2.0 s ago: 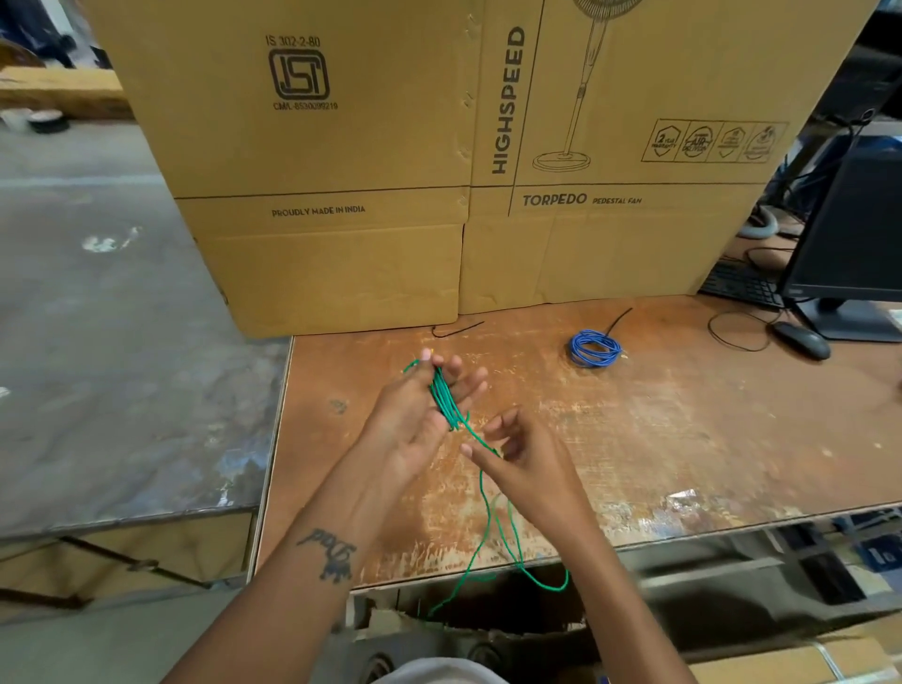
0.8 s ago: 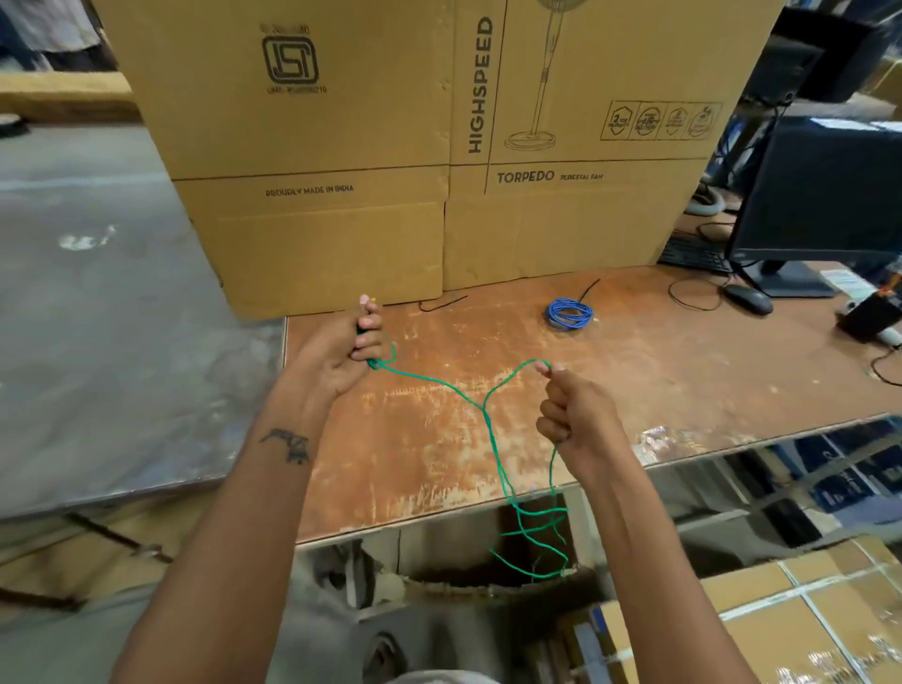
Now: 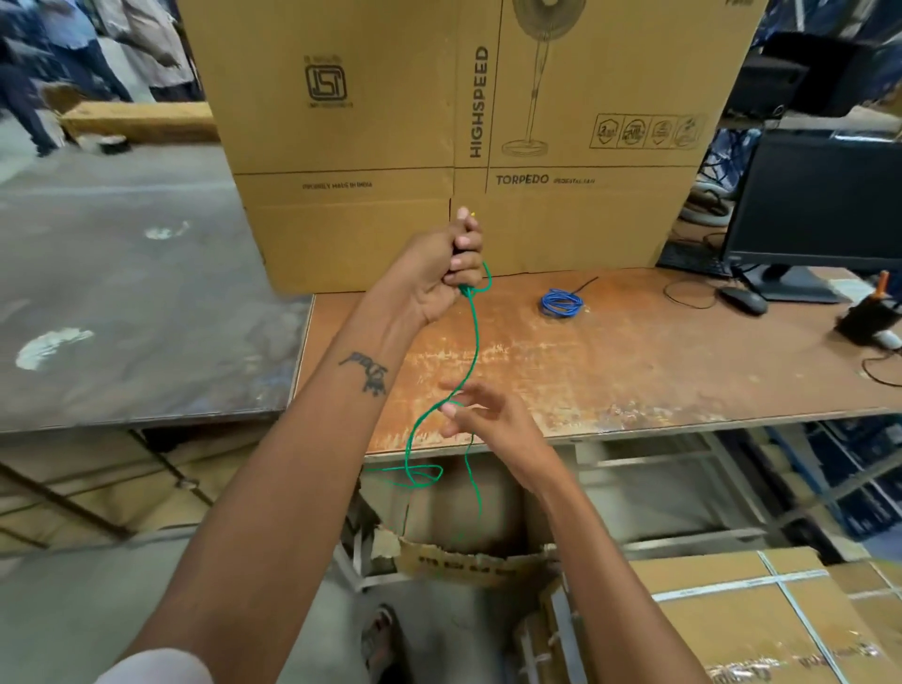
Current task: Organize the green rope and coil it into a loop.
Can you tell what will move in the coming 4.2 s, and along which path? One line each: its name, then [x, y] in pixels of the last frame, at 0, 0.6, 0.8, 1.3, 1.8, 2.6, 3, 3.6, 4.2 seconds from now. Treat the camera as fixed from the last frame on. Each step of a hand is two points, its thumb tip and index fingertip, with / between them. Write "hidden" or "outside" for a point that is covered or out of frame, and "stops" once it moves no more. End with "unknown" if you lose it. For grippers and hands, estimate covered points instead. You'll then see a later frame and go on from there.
green rope: [465, 378] [460, 415] [464, 382] [438, 375] [456, 434] [404, 321] [404, 294] [385, 217] [416, 212]
left hand: [468, 220]/[472, 231] [435, 217]/[435, 225] [458, 240]/[457, 247] [456, 318]/[461, 344] [467, 393]/[482, 419] [395, 282]/[396, 286] [393, 242]/[390, 242] [367, 163]/[352, 149] [397, 157]/[393, 148]
right hand: [452, 402]/[446, 394] [485, 430]/[450, 395] [457, 383]/[434, 395] [498, 380]/[481, 368] [470, 378]/[467, 358] [411, 336]/[423, 337] [423, 344]/[430, 324] [496, 368]/[483, 364] [430, 347]/[403, 318]

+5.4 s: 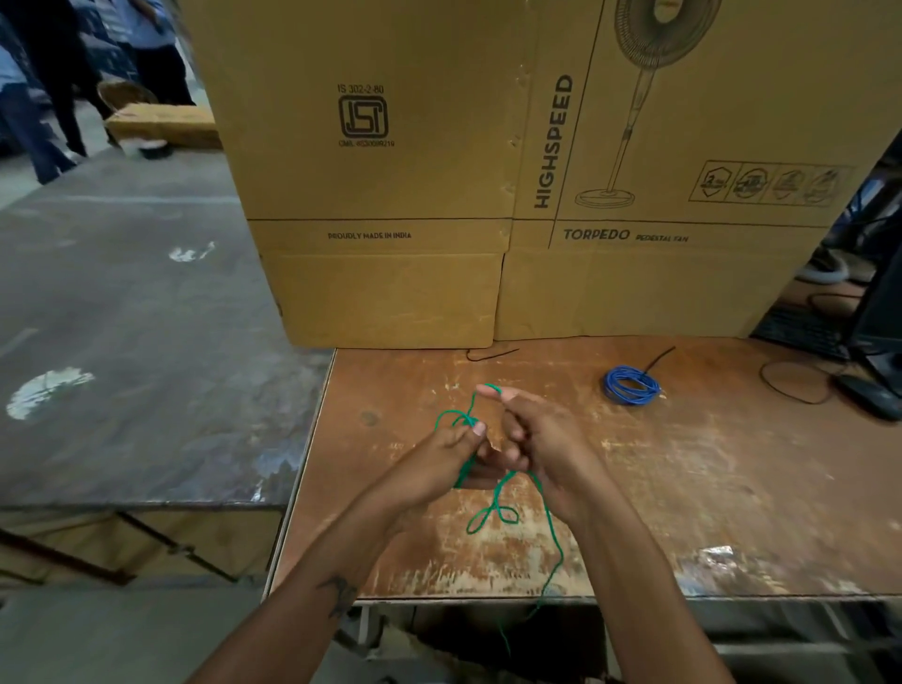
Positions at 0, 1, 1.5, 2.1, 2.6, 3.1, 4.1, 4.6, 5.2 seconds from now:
green rope: [468, 465] [468, 430] [463, 410] [436, 389] [470, 328] [448, 302] [487, 366] [486, 454] [494, 452]
left hand: [484, 421]/[488, 454] [433, 372]/[450, 386] [420, 344]/[431, 356] [411, 325]/[413, 334] [433, 253]/[437, 266] [409, 224]/[416, 241] [469, 288]/[464, 303] [516, 425]/[506, 453] [514, 485]/[519, 504]
right hand: [505, 399]/[480, 394] [490, 437]/[530, 428] [544, 444]/[526, 443] [577, 441]/[569, 454] [549, 473]/[546, 490] [556, 482]/[547, 507] [508, 394]/[514, 435] [525, 402]/[513, 419] [495, 459]/[498, 445]

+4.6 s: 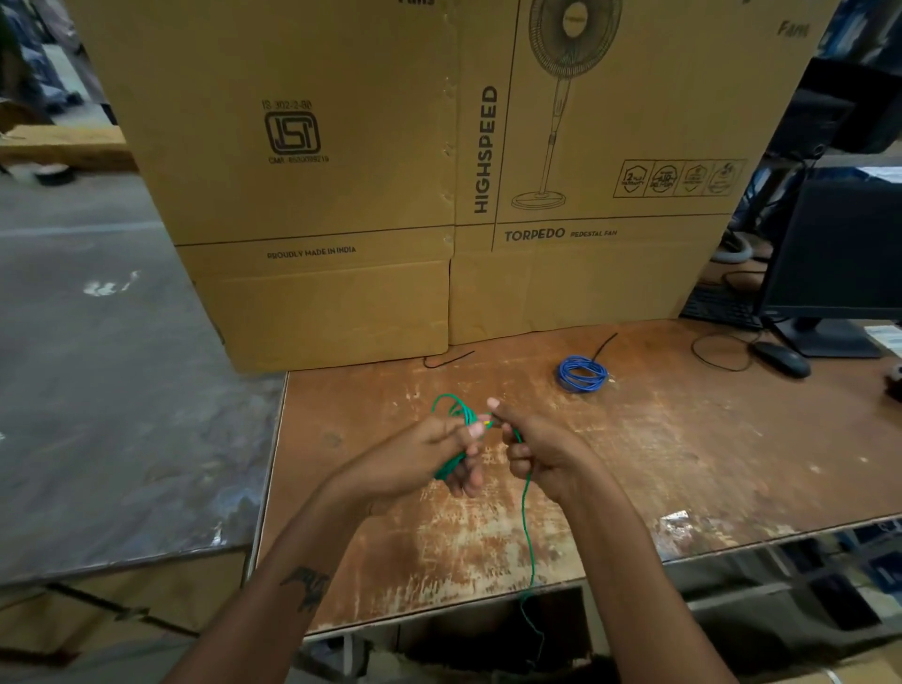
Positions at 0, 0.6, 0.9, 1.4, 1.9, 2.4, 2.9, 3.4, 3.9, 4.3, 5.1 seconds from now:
green rope: [455, 458] [463, 456] [483, 471] [474, 447] [466, 437] [479, 492] [468, 461] [443, 438] [472, 460] [470, 485] [459, 448]
left hand: [481, 426]/[474, 455] [486, 485]/[492, 503] [495, 486]/[488, 479] [480, 478]/[491, 465] [467, 449]/[478, 468] [467, 448]/[488, 450] [463, 428]/[480, 437] [422, 398]/[436, 402] [474, 451]/[481, 475] [470, 448]/[485, 460] [443, 408]/[458, 415]
right hand: [487, 402]/[477, 420] [465, 462]/[465, 448] [475, 448]/[472, 435] [460, 463]/[469, 435] [477, 440]/[460, 422] [469, 434]/[475, 410] [475, 451]/[495, 417] [465, 501]/[472, 507] [511, 465]/[486, 455] [459, 436]/[466, 409] [478, 477]/[491, 485]

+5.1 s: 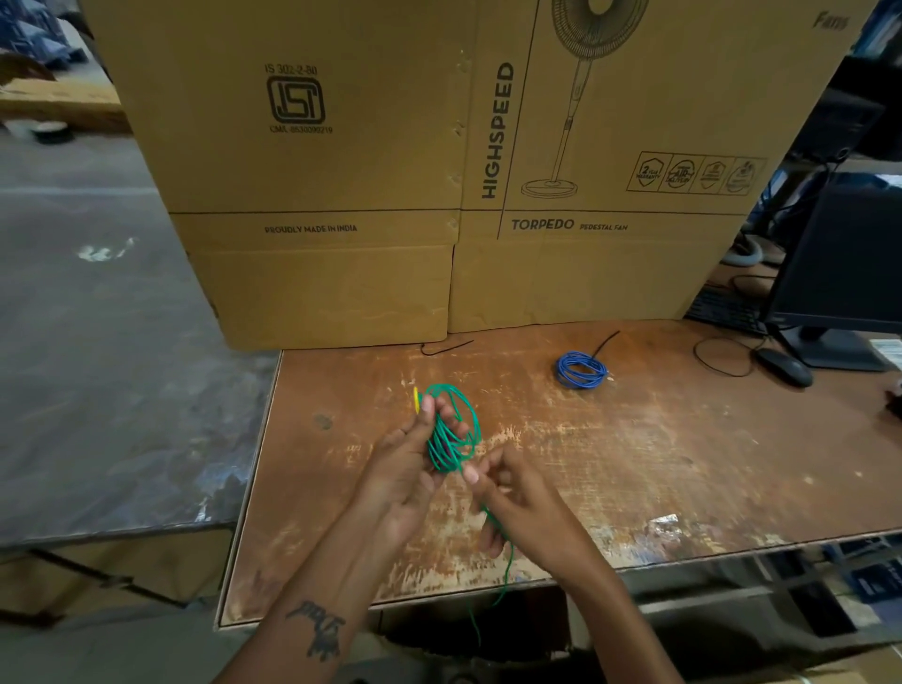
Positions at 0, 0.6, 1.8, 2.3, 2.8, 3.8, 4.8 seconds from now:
green rope: [451, 440] [482, 457] [469, 451] [439, 420] [467, 446] [473, 477] [463, 445]
left hand: [437, 399]/[452, 406] [493, 454]/[499, 473] [459, 417]/[479, 424] [417, 378]/[432, 384] [469, 441]/[479, 467] [473, 440]/[489, 448] [458, 419]/[461, 449]
right hand: [468, 471]/[481, 480] [500, 434]/[499, 440] [459, 455]/[492, 431] [486, 499]/[486, 527] [510, 432]/[482, 429] [465, 448]/[487, 428] [513, 451]/[498, 450]

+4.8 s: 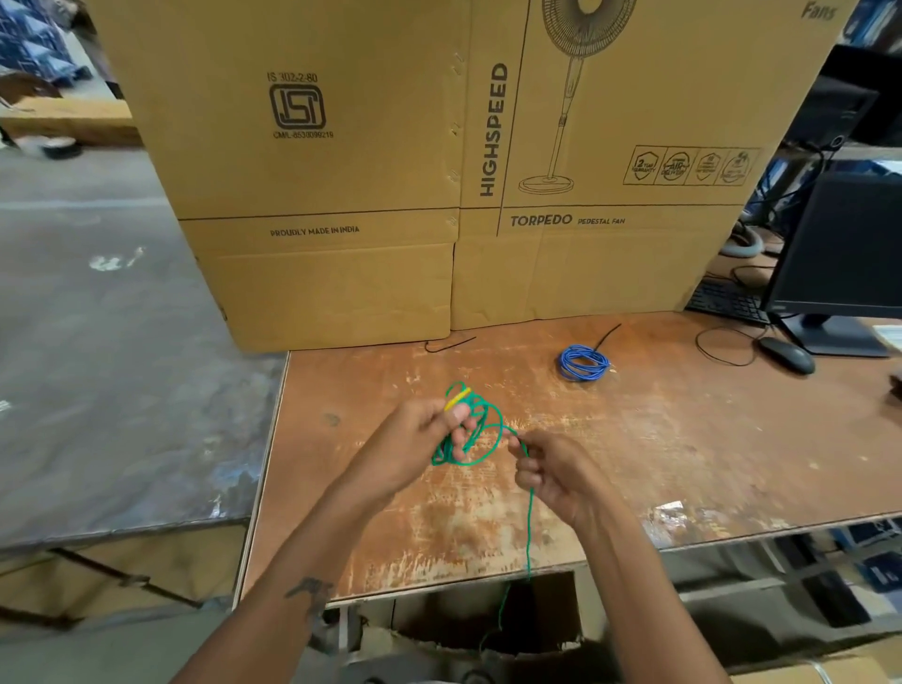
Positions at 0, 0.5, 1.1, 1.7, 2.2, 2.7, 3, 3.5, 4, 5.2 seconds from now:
green rope: [468, 434] [464, 459] [469, 441] [485, 445] [497, 440] [468, 449] [472, 448] [484, 444] [488, 441] [495, 457]
left hand: [462, 408]/[465, 437] [469, 427]/[480, 452] [474, 438]/[494, 452] [462, 424]/[484, 443] [505, 451]/[488, 478] [442, 419]/[465, 442] [458, 422]/[481, 438] [476, 421]/[501, 450] [478, 446]/[474, 448] [485, 422]/[484, 434]
right hand: [517, 440]/[503, 439] [477, 424]/[476, 374] [474, 442]/[467, 400] [470, 463]/[503, 435] [504, 431]/[494, 456] [454, 475]/[471, 455] [456, 485]/[485, 450] [468, 476]/[475, 487] [472, 470]/[492, 497] [493, 451]/[467, 469]

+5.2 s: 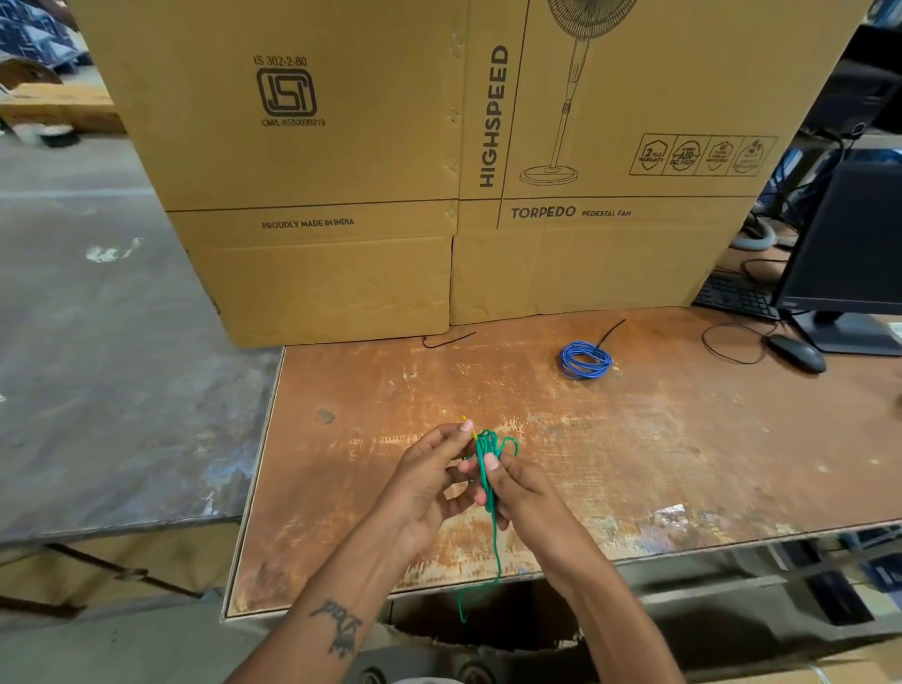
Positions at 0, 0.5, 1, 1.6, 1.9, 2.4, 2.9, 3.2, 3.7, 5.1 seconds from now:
green rope: [489, 463] [475, 447] [468, 467] [441, 436] [469, 475] [459, 467] [447, 439] [454, 426] [467, 462] [457, 444]
left hand: [479, 426]/[478, 437] [472, 443]/[485, 479] [475, 449]/[491, 460] [435, 400]/[445, 417] [486, 475]/[490, 494] [455, 433]/[478, 438] [438, 394]/[451, 406] [443, 382]/[449, 397] [482, 452]/[484, 477] [442, 410]/[461, 417]
right hand: [487, 455]/[460, 473] [467, 467]/[470, 495] [452, 494]/[458, 459] [522, 508]/[522, 529] [508, 451]/[480, 445] [464, 454]/[485, 420] [469, 482]/[471, 481] [505, 462]/[509, 500] [506, 403]/[512, 395] [479, 457]/[490, 404]

